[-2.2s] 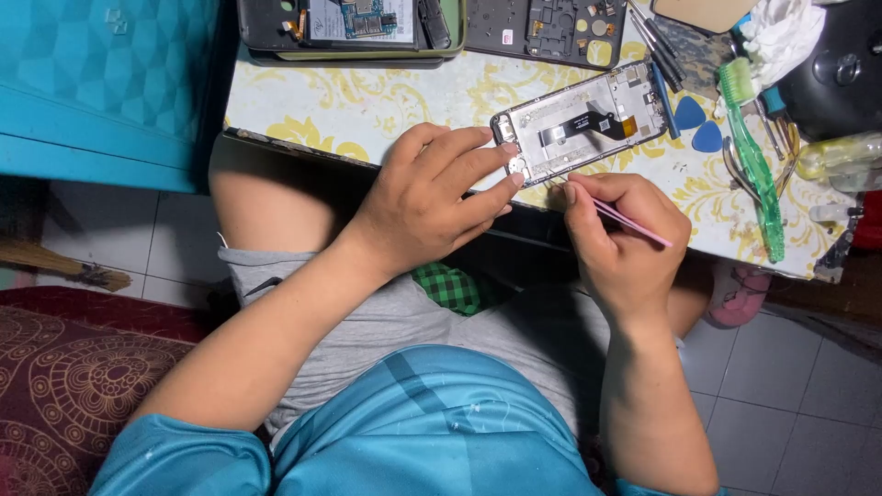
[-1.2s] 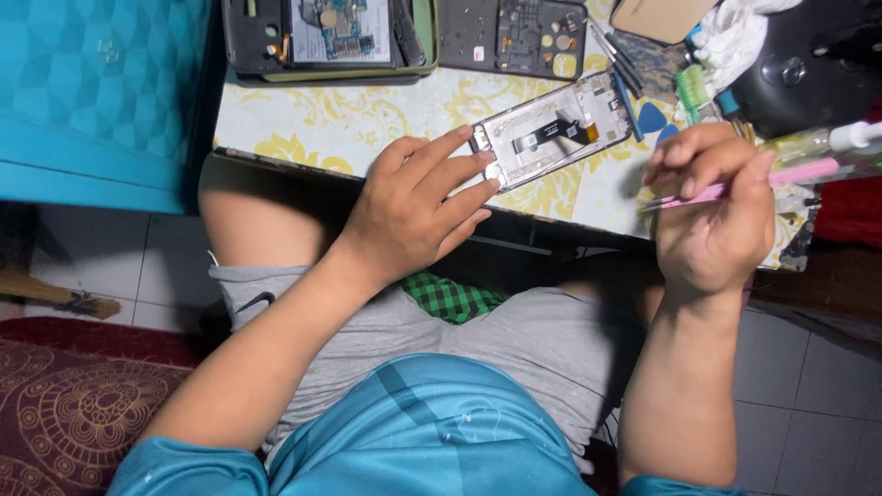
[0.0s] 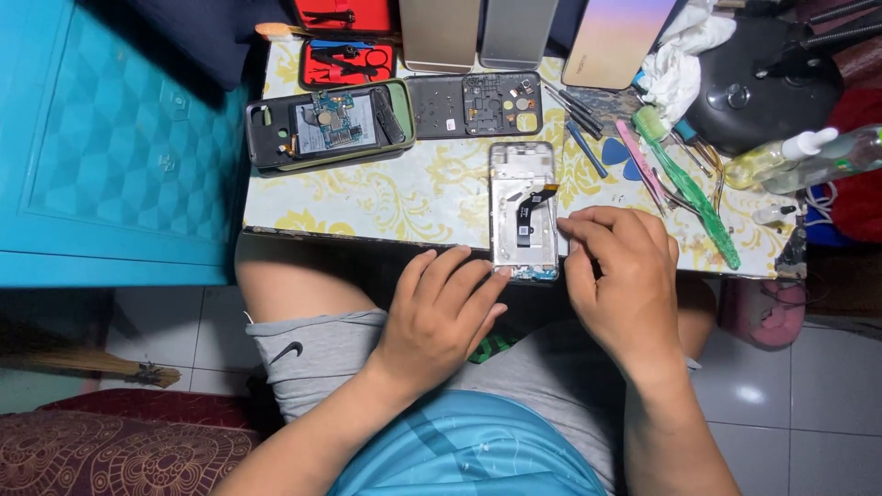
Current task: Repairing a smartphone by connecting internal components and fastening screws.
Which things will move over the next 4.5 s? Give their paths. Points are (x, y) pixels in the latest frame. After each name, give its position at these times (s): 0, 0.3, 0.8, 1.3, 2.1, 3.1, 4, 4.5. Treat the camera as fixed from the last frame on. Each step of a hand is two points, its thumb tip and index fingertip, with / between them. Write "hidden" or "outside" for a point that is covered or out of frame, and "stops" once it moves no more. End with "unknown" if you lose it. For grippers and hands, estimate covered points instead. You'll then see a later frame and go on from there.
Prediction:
phone display frame with flex cable: (524, 211) (490, 205) (486, 195) stops
small black speaker module: (387, 116) (387, 116) (387, 116) (387, 116) (387, 116) hidden (426, 87) (528, 233)
left hand: (506, 308)/(505, 273) (513, 280)/(519, 261) (530, 274)/(524, 221) (507, 238)/(480, 188) (465, 213)/(458, 216) (388, 118)/(401, 121) (407, 96)/(416, 78) (518, 235)/(529, 192)
right hand: (579, 240)/(564, 229) (604, 222)/(562, 186) (602, 225)/(570, 208) (598, 224)/(570, 202) (595, 225)/(574, 204) (614, 232)/(586, 212) (604, 231)/(578, 209) (595, 221)/(581, 200)

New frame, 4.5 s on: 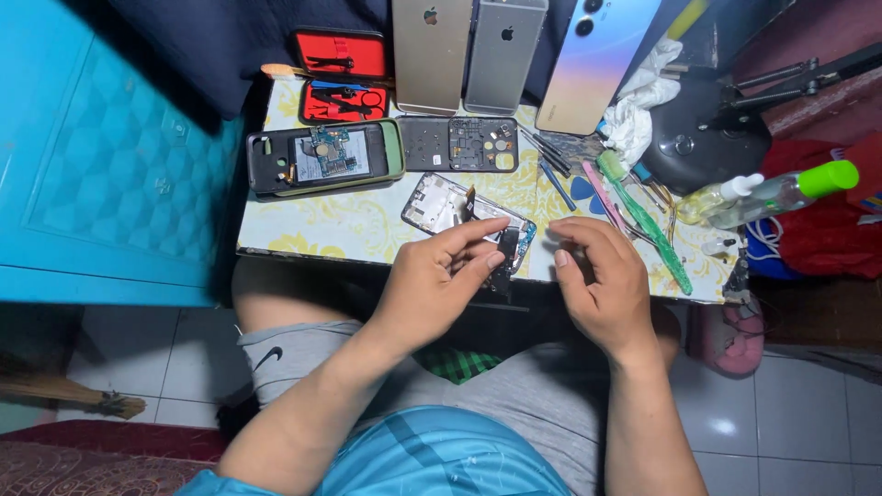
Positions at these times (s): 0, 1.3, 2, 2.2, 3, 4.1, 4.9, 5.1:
green toothbrush: (645, 222) (645, 222) (645, 222) (638, 213) (488, 283) (463, 247) (468, 247) (467, 259)
small black speaker module: (504, 256) (498, 223) (445, 241) (458, 263) (457, 248) (454, 259) (462, 263) (429, 254)
left hand: (495, 258)/(505, 220) (468, 231)/(468, 230) (451, 245)/(458, 208) (460, 270)/(471, 224) (411, 221)/(474, 212) (403, 231)/(467, 214) (441, 231)/(456, 188) (425, 225)/(425, 172)
right hand: (564, 246)/(551, 228) (523, 225)/(529, 234) (592, 237)/(598, 208) (651, 241)/(665, 219) (516, 314)/(507, 283) (502, 286)/(486, 250) (501, 282)/(488, 249) (495, 294)/(484, 258)

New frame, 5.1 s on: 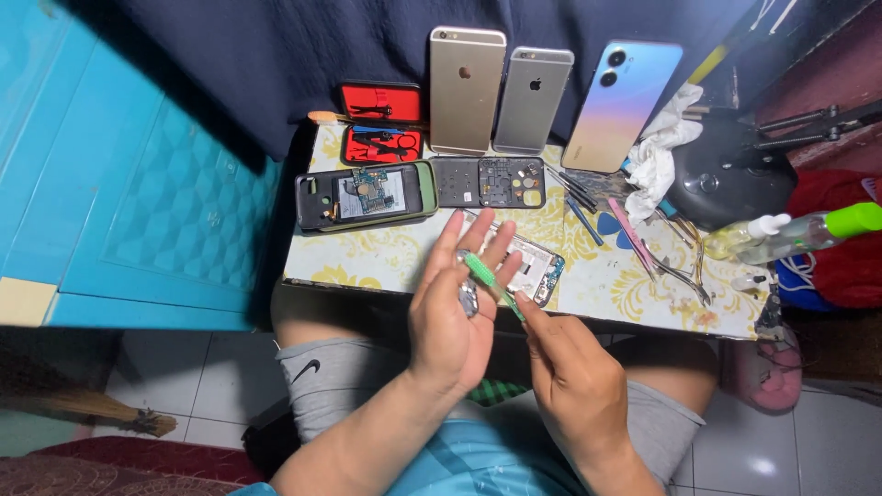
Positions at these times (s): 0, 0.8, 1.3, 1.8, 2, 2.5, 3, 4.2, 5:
green toothbrush: (507, 299) (491, 312) (463, 329) (489, 287) (480, 304) (457, 339) (484, 299) (582, 316) (649, 235)
small black speaker module: (469, 292) (467, 267) (428, 258) (454, 291) (445, 289) (418, 270) (452, 305) (399, 284) (511, 303)
left hand: (465, 265)/(464, 214) (416, 228)/(475, 227) (355, 230)/(434, 192) (395, 247)/(471, 225) (383, 246)/(460, 221) (347, 243)/(426, 200) (385, 257)/(464, 241) (367, 264)/(398, 236) (509, 264)/(503, 242)
right hand: (532, 332)/(522, 297) (530, 350)/(505, 311) (507, 368)/(479, 325) (523, 322)/(503, 284) (513, 341)/(491, 301) (497, 377)/(471, 337) (518, 331)/(499, 297) (599, 335)/(581, 298) (521, 312)/(533, 281)

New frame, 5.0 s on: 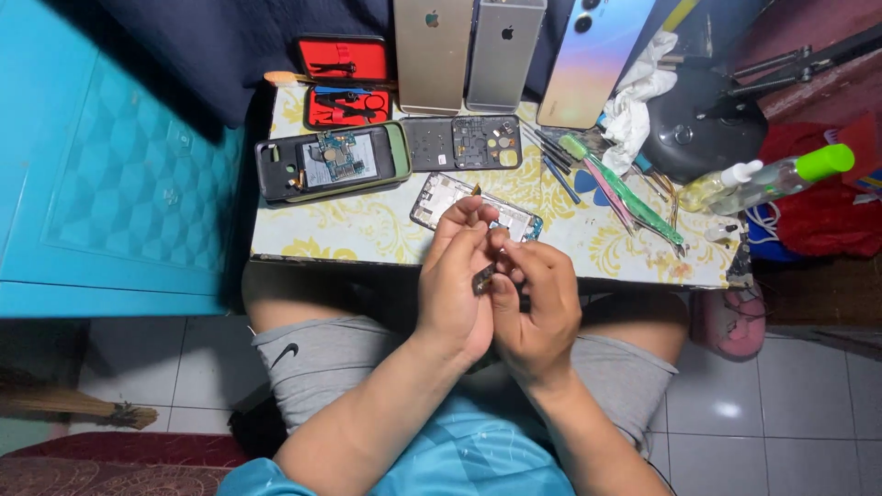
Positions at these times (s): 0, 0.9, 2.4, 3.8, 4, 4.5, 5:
small black speaker module: (488, 266) (519, 265) (569, 242) (536, 245) (529, 243) stops
left hand: (485, 227)/(477, 205) (526, 269)/(525, 264) (532, 302)/(523, 240) (528, 281)/(502, 236) (497, 251)/(502, 225) (487, 244)/(503, 213) (493, 250)/(506, 220)
right hand: (498, 274)/(509, 243) (550, 265)/(566, 276) (555, 268)/(581, 236) (530, 270)/(548, 227) (526, 270)/(538, 231) (519, 271)/(530, 233) (513, 267)/(532, 239)

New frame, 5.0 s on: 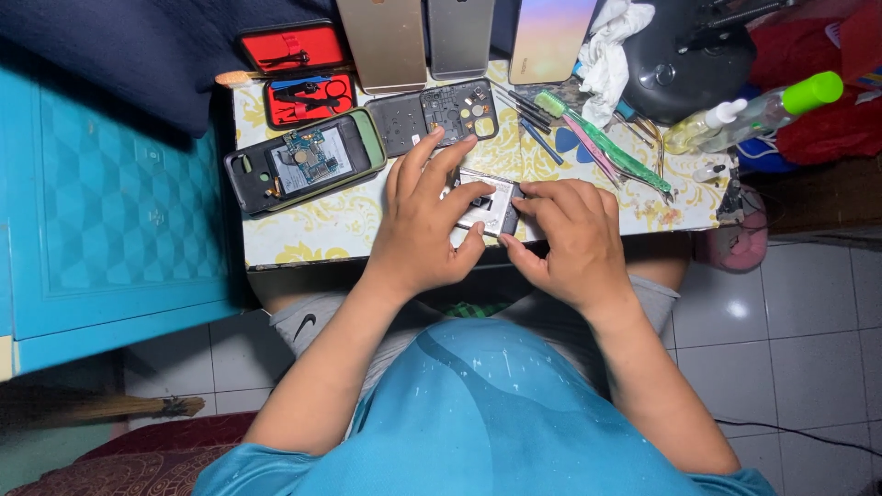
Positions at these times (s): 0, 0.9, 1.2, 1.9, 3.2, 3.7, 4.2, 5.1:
phone display frame with flex cable: (463, 201) (471, 203) (465, 216) (473, 233) (512, 286) (521, 288) (513, 289) (492, 271)
small black speaker module: (511, 212) (515, 207) (513, 213) (514, 210) (536, 273) (543, 267) (530, 266) (510, 234)
left hand: (479, 228)/(488, 195) (503, 228)/(508, 185) (489, 258)/(495, 185) (512, 241)/(492, 188) (502, 284)/(522, 264) (498, 271)/(520, 253) (499, 266)/(515, 248) (465, 219)/(498, 214)
right hand: (502, 239)/(517, 207) (509, 239)/(516, 222) (515, 237)/(521, 227) (519, 225)/(518, 221) (566, 279)/(548, 257) (556, 280)/(548, 253) (545, 276)/(533, 256) (543, 249)/(518, 225)

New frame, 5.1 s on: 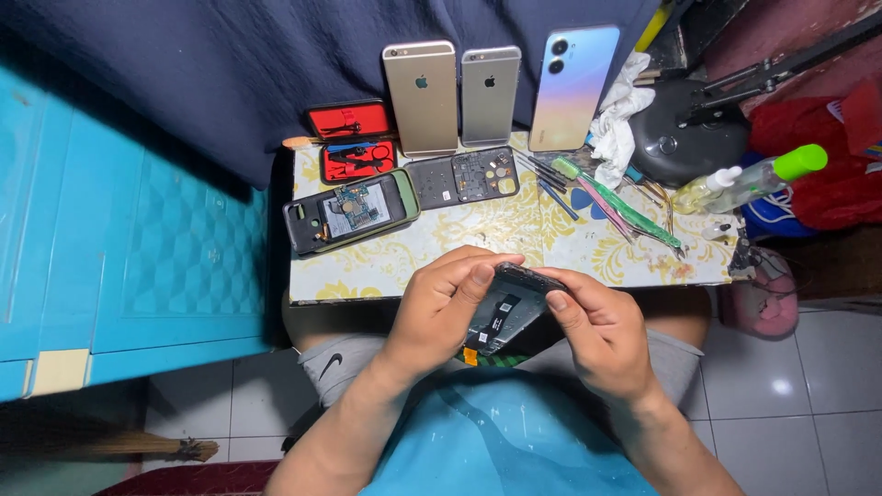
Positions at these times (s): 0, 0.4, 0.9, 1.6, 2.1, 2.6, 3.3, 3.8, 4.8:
phone display frame with flex cable: (513, 311) (513, 304) (491, 251) (478, 258) stops
small black speaker module: (529, 278) (529, 294) (535, 247) (532, 254) stops
blue screwdriver: (637, 176) (637, 176) (637, 176) (637, 176) (637, 176) hidden hidden (648, 163) (574, 196)
crumpled white tissue: (613, 139) (613, 139) (613, 139) (613, 139) (613, 139) (613, 139) (613, 139) (571, 183) (628, 133)
left hand: (489, 262)/(518, 259) (520, 294)/(526, 279) (538, 259)/(530, 227) (528, 277)/(531, 242) (526, 276)/(528, 245) (535, 271)/(525, 244) (533, 272)/(524, 249) (531, 275)/(525, 243) (424, 213)/(424, 196)
right hand: (559, 294)/(536, 272) (550, 304)/(535, 286) (534, 275)/(527, 270) (539, 272)/(545, 267) (535, 271)/(539, 260) (615, 199)/(629, 183) (639, 180)/(641, 183) (653, 193)/(667, 174) (569, 216)/(588, 184)

